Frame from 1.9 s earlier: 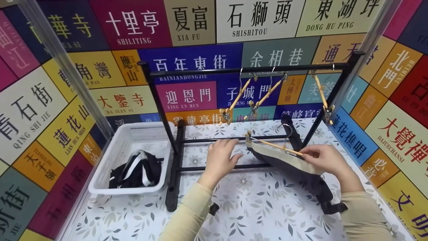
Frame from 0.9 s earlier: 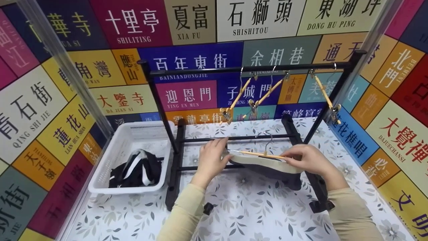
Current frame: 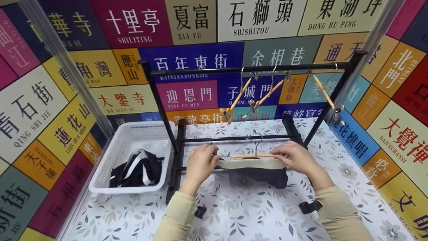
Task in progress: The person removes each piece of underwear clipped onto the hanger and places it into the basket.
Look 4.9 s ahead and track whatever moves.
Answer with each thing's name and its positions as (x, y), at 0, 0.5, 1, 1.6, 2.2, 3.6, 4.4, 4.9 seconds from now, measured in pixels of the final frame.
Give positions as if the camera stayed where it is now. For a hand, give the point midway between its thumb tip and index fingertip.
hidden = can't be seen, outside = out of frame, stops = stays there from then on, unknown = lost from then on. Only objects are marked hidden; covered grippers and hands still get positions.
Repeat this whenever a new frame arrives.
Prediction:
dark underwear with cream waistband: (254, 171) (249, 172) (246, 173) (246, 174) stops
wooden clip hanger: (255, 156) (251, 158) (246, 158) (243, 159) (242, 158) (241, 158) (239, 160) (238, 161)
left hand: (223, 150) (219, 153) (216, 152) (216, 154) (214, 153) (214, 150) (224, 154) (224, 157)
right hand: (276, 152) (271, 154) (267, 153) (264, 154) (263, 154) (261, 154) (258, 156) (257, 157)

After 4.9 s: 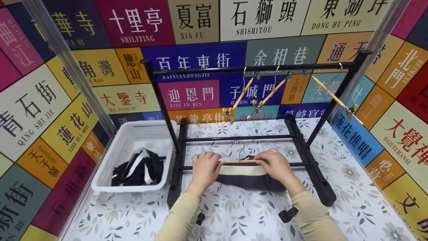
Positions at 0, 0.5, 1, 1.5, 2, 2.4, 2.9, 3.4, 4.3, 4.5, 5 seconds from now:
right hand: (259, 157) (258, 157) (257, 157) (263, 152) (269, 155) (271, 158) (271, 158) (270, 155) (264, 155) (261, 156) (255, 160)

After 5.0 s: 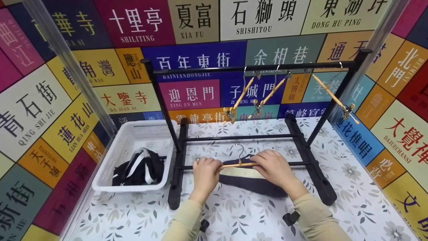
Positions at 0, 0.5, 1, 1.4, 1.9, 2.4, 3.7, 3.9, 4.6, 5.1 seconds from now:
wooden clip hanger: (240, 165) (240, 165) (242, 165) (246, 165) (253, 164) (259, 164) (260, 167) stops
left hand: (226, 162) (227, 163) (228, 163) (231, 162) (236, 165) (239, 168) (253, 177) (252, 179) (252, 181) (249, 182)
right hand: (256, 160) (256, 161) (258, 161) (261, 161) (269, 162) (275, 164) (276, 168) stops

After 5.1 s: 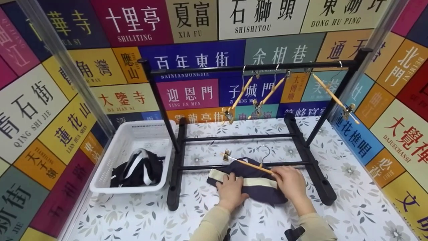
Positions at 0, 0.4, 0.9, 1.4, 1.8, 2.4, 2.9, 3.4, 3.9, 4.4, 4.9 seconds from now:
dark underwear with cream waistband: (251, 183) (250, 184) (247, 185) (239, 184) (232, 178) (221, 162) (206, 154) (182, 146) (158, 145) (145, 149) (145, 163)
wooden clip hanger: (260, 168) (261, 168) (262, 168) (262, 165) (267, 161) (274, 157) (280, 150) (286, 147) (290, 143) (295, 139) (302, 133)
left hand: (249, 182) (246, 182) (241, 181) (232, 173) (226, 164) (214, 148) (197, 139) (173, 132) (148, 131) (132, 135) (137, 143)
right hand: (275, 169) (275, 169) (276, 168) (277, 166) (282, 162) (290, 158) (295, 150) (302, 147) (307, 145) (313, 141) (318, 136)

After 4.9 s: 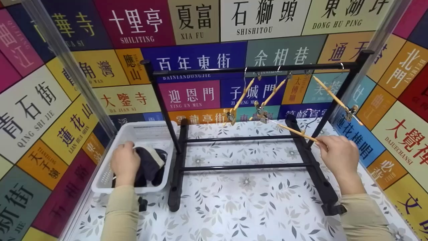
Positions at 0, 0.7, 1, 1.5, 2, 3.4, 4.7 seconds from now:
dark underwear with cream waistband: (147, 163) (136, 161) (138, 165) stops
wooden clip hanger: (303, 135) (311, 125) (313, 121) (319, 115) (323, 110) (320, 90) (306, 92)
left hand: (139, 144) (163, 149) (170, 150) (178, 155) (180, 158) (189, 163) (207, 166)
right hand: (320, 137) (327, 129) (330, 125) (335, 120) (340, 116) (339, 96) (326, 99)

